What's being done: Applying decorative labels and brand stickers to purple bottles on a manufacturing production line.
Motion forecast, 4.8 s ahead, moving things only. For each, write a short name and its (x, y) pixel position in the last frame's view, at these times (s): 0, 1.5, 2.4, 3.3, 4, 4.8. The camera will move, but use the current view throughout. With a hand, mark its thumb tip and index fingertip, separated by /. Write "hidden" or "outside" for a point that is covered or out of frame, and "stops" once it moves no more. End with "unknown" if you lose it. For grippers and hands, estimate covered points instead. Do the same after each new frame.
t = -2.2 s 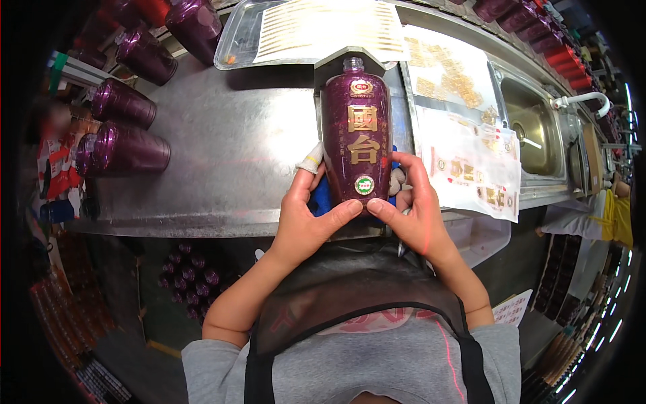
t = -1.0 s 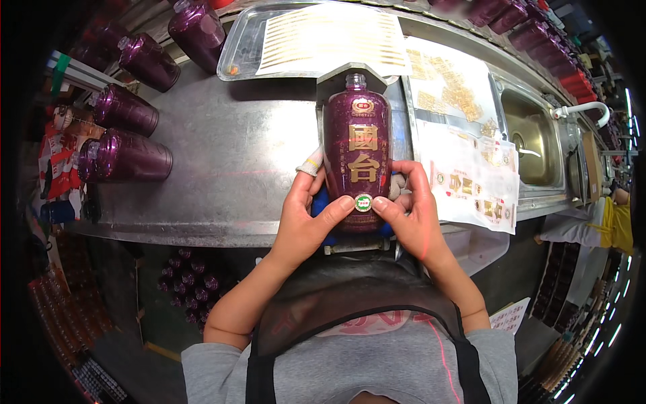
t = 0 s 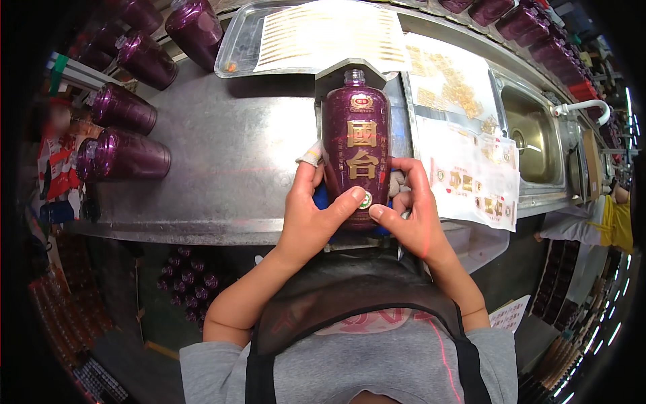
blue-gray squeegee card: (400, 254) (397, 256) (408, 253) (407, 258) (424, 168) (383, 146)
left hand: (362, 192)/(332, 142) (346, 212)/(324, 157) (345, 215)/(324, 158) (347, 214)/(324, 157) (363, 209)/(324, 149) (365, 216)/(324, 153)
right hand: (371, 209)/(391, 167) (369, 212)/(393, 166) (391, 202)/(395, 163) (374, 218)/(391, 166) (422, 173)/(441, 141) (387, 138)/(385, 114)

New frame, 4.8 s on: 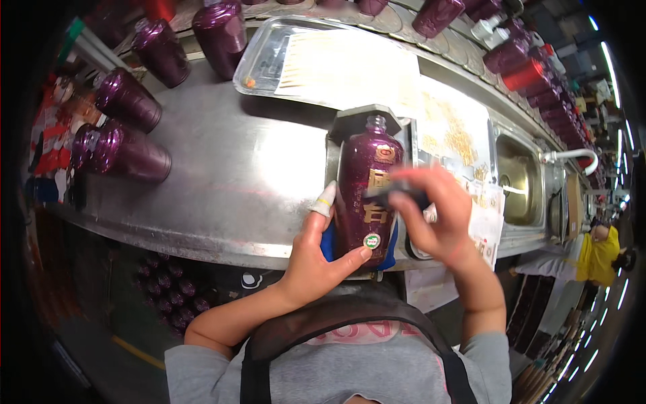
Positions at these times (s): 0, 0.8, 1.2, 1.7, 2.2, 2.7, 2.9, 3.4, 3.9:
blue-gray squeegee card: (398, 194) (366, 195) (403, 216) (423, 195) (418, 223) (407, 231) (401, 232) (396, 225) (416, 223)
left hand: (367, 252)/(333, 187) (344, 252)/(330, 193) (357, 222)/(337, 175) (375, 229)/(380, 198) (377, 203)/(383, 183) (354, 205)/(365, 186) (361, 186)/(370, 169) (363, 149)/(367, 138) (348, 203)/(359, 177)
right hand: (401, 186)/(405, 166) (367, 214)/(355, 211) (404, 217)/(415, 200) (427, 189)/(437, 180) (422, 220)/(432, 210) (408, 228)/(418, 215) (401, 229)/(410, 217) (397, 227)/(405, 214) (408, 223)/(419, 208)

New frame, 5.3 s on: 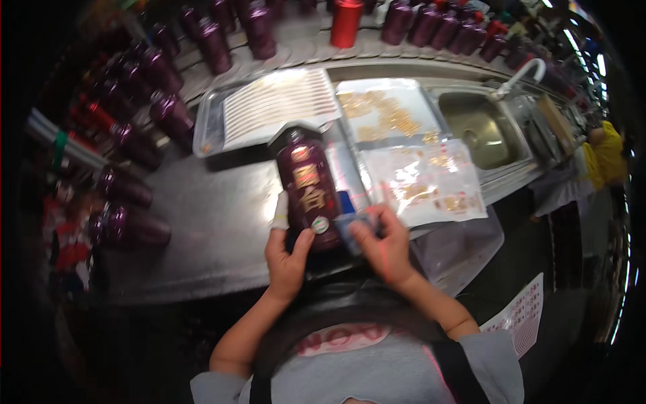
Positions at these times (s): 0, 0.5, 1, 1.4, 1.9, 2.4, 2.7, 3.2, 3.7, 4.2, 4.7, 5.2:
blue-gray squeegee card: (354, 229) (362, 235) (360, 239) (352, 245) (359, 255) (354, 259) (354, 259) (354, 260) (367, 258) (369, 244) (360, 240) (363, 149)
left hand: (306, 234)/(286, 202) (324, 257)/(327, 236) (304, 265)/(301, 245) (315, 269)/(312, 246) (306, 235)/(281, 204) (319, 243)/(283, 206) (328, 247)/(284, 207) (322, 245)/(284, 204) (326, 259)/(291, 212) (327, 269)/(327, 247) (320, 260)/(292, 213) (325, 256)/(308, 209)
right hand: (355, 227)/(364, 221) (362, 229)/(369, 222) (359, 234)/(367, 226) (354, 239)/(361, 228) (342, 236)/(351, 231) (341, 238)/(351, 227) (338, 241)/(353, 225) (337, 245)/(354, 226) (352, 234)/(352, 226) (367, 232)/(366, 218) (364, 233)/(370, 218) (343, 115)/(352, 121)

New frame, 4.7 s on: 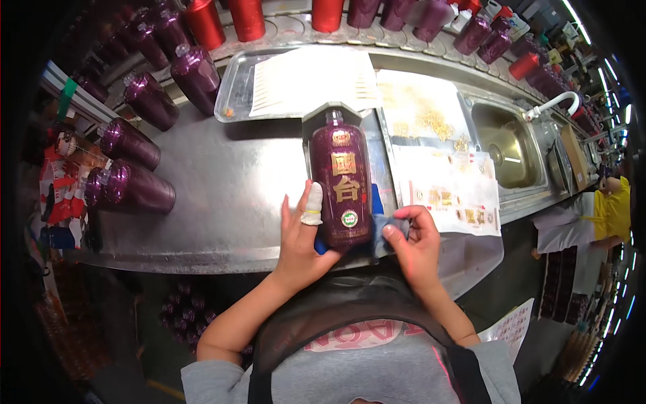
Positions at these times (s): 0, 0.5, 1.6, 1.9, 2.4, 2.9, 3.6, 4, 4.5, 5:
blue-gray squeegee card: (387, 234) (401, 141) (388, 134) (392, 126) (385, 121) (439, 131) (406, 276) (406, 275) (413, 272) (415, 272)
thin gold decal strip: hidden hidden hidden (333, 102) (331, 95) (369, 103) (358, 251) (357, 243) (359, 240) (362, 241)
left hand: (340, 248)/(322, 193) (350, 246)/(345, 193) (291, 100)/(286, 100) (295, 108)/(288, 100) (292, 94)/(289, 90) (357, 111)/(365, 76) (337, 257)/(335, 224) (335, 248)/(321, 213) (331, 237)/(307, 199) (341, 240)/(315, 199)
right hand: (392, 228)/(400, 214) (388, 102)/(394, 110) (368, 100)/(378, 110) (381, 85)/(387, 86) (369, 81)/(371, 81) (392, 110)/(386, 112) (381, 252)/(385, 248) (382, 244)/(389, 242) (391, 241)/(398, 242) (391, 243)/(402, 244)

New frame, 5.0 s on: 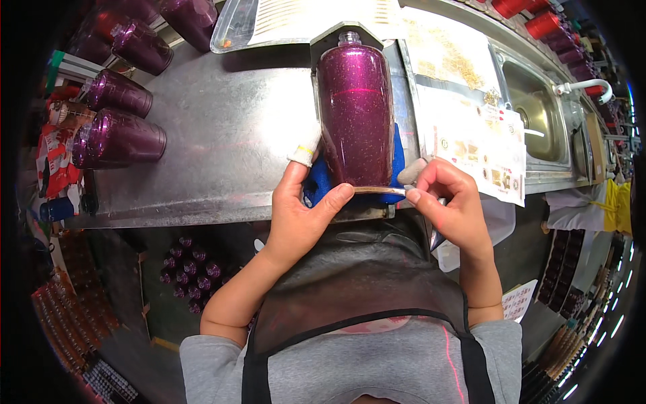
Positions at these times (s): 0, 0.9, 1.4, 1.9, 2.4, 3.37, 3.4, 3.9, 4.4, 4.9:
blue-gray squeegee card: (435, 234) (436, 232) (436, 232) (434, 230) (428, 227) (426, 222) (426, 222) (433, 236) (430, 227) (428, 234)
thin gold decal strip: (376, 190) (377, 189) (380, 189) (379, 188) (384, 185) (377, 188) (376, 188) (372, 190) (392, 184) (370, 188)
left hand: (350, 186)/(322, 136) (337, 182)/(317, 138) (356, 188)/(322, 133) (356, 188)/(320, 133) (358, 221)/(355, 185) (378, 207)/(390, 187) (379, 202)/(391, 181) (338, 214)/(332, 176) (358, 207)/(374, 186) (358, 199)/(346, 146)
right hand: (410, 196)/(423, 198) (414, 193)/(424, 195) (415, 192)/(426, 196) (413, 190)/(423, 193) (407, 183)/(419, 188) (405, 181)/(415, 182) (405, 182)/(414, 182) (410, 193)/(418, 194) (406, 185)/(413, 185) (405, 193)/(411, 189)

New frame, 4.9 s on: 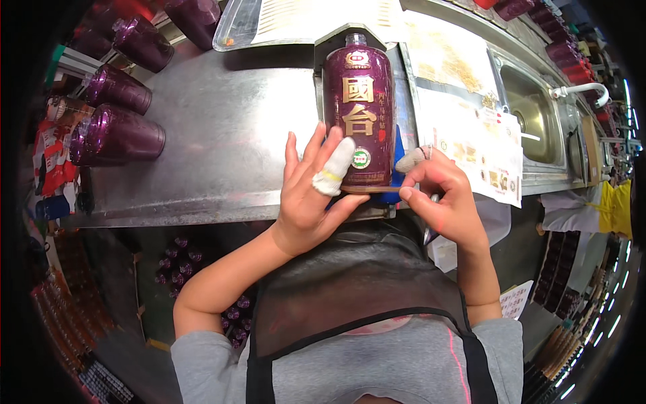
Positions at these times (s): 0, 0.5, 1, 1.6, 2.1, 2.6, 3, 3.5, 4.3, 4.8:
blue-gray squeegee card: (429, 233) (434, 229) (427, 229) (437, 235) (431, 226) (436, 243) (436, 246) (437, 232) (436, 238) (437, 232)
thin gold decal strip: (371, 189) (381, 188) (387, 186) (381, 189) (376, 191) (371, 193) (374, 192) (383, 188) (369, 191) (384, 188)
left hand: (360, 200)/(349, 147) (342, 210)/(355, 188) (377, 190)/(384, 153) (342, 214)/(349, 191) (376, 191)/(391, 165) (338, 218)/(327, 177) (336, 218)/(335, 183) (344, 212)/(358, 190) (339, 218)/(328, 178) (357, 210)/(373, 193)
right hand: (405, 193)/(411, 190) (411, 189)/(417, 189) (405, 188)/(411, 186) (416, 193)/(421, 194) (407, 186)/(412, 186) (413, 201)/(419, 200) (417, 201)/(422, 201) (416, 188)/(420, 190) (412, 195)/(417, 196) (412, 191)/(414, 191)

